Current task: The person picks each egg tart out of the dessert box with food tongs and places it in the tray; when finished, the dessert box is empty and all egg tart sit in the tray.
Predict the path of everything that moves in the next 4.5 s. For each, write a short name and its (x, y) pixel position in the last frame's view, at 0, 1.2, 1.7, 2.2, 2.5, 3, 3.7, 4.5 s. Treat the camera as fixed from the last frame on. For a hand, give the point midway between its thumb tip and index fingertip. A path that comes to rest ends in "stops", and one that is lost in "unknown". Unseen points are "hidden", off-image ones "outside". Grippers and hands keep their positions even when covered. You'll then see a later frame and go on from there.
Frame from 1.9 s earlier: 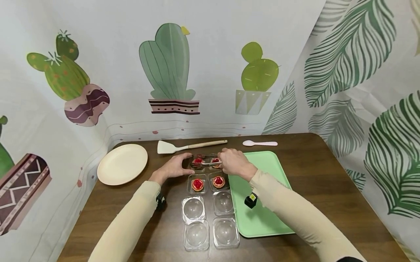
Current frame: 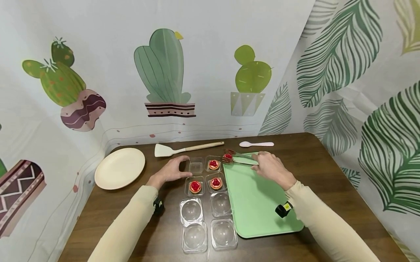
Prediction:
metal food tongs: (242, 159) (246, 164) (246, 161) (240, 159) (236, 159) (230, 160) (228, 161) (226, 162)
right hand: (253, 164) (256, 169) (256, 164) (250, 161) (246, 162) (241, 163) (239, 164) (239, 166)

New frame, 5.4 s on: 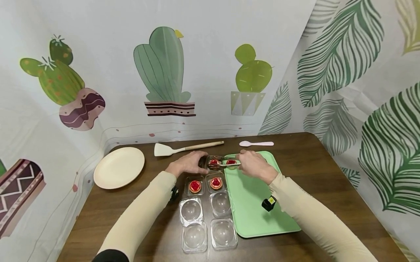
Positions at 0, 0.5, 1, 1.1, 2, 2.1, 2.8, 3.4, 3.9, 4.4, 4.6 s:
metal food tongs: (227, 162) (229, 159) (238, 155) (241, 155) (254, 158) (255, 159) (258, 163) (259, 163) (260, 161) (253, 163) (246, 165)
egg tart with red topping: (213, 163) (215, 161) (223, 155) (226, 154) (241, 155) (242, 156) (245, 160) stops
left hand: (209, 163) (209, 163) (209, 163) (209, 162) (210, 163) (210, 163) (210, 164) (210, 163) (209, 162) (200, 162) (195, 167)
right hand: (239, 166) (240, 162) (250, 159) (252, 159) (267, 162) (267, 163) (271, 168) (272, 169) (273, 166) (265, 166) (258, 168)

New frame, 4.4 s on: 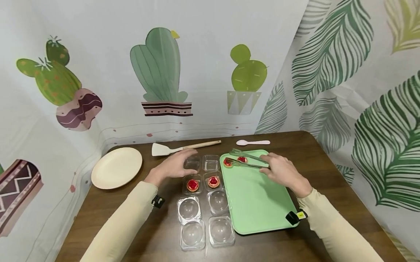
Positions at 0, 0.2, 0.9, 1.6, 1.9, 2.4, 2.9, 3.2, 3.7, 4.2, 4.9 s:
metal food tongs: (249, 161) (242, 163) (218, 175) (208, 179) (207, 179) (206, 180) (206, 180) (205, 180) (205, 179) (207, 178) (214, 168)
egg tart with red topping: (192, 186) (192, 186) (192, 186) (192, 186) (192, 186) (191, 184) (191, 183) (192, 184) (193, 183) (193, 182) (200, 169)
left hand: (198, 161) (193, 166) (187, 183) stops
right hand: (261, 164) (254, 166) (231, 175) (221, 177) (220, 178) (218, 177) (218, 178) (217, 180) (218, 180) (219, 178) (226, 168)

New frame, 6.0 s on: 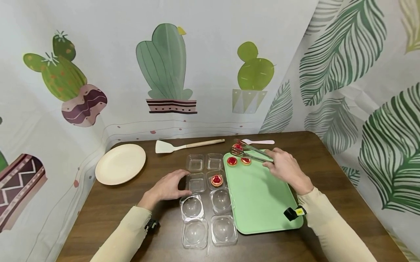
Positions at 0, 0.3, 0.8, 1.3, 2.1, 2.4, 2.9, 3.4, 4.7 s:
metal food tongs: (253, 153) (260, 153) (268, 155) (272, 159) (273, 161) (273, 161) (271, 159) (258, 162) (235, 176)
egg tart with red topping: (238, 148) (246, 148) (254, 149) (260, 153) (261, 157) stops
right hand: (265, 158) (273, 158) (280, 161) (285, 164) (286, 167) (286, 167) (284, 164) (272, 167) (248, 178)

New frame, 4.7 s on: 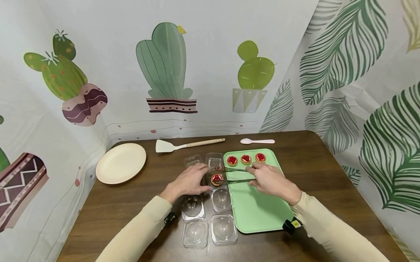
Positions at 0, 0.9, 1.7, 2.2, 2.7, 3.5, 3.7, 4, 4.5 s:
metal food tongs: (235, 175) (233, 177) (233, 177) (233, 177) (236, 176) (245, 169) (247, 170) (250, 172) (251, 175)
egg tart with red topping: (217, 179) (218, 179) (218, 178) (219, 178) (221, 176) (229, 168) (232, 168) (234, 170) (235, 173)
right hand: (248, 177) (244, 178) (244, 180) (245, 180) (248, 178) (258, 173) (260, 173) (263, 175) (264, 179)

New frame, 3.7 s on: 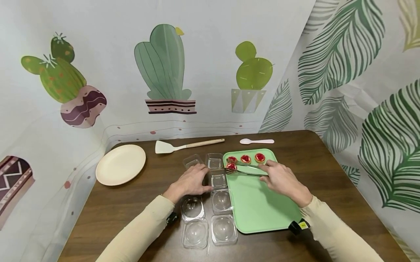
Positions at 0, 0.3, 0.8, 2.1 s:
metal food tongs: (247, 170) (250, 172) (250, 175) (281, 162)
right hand: (259, 173) (262, 175) (263, 179) (293, 173)

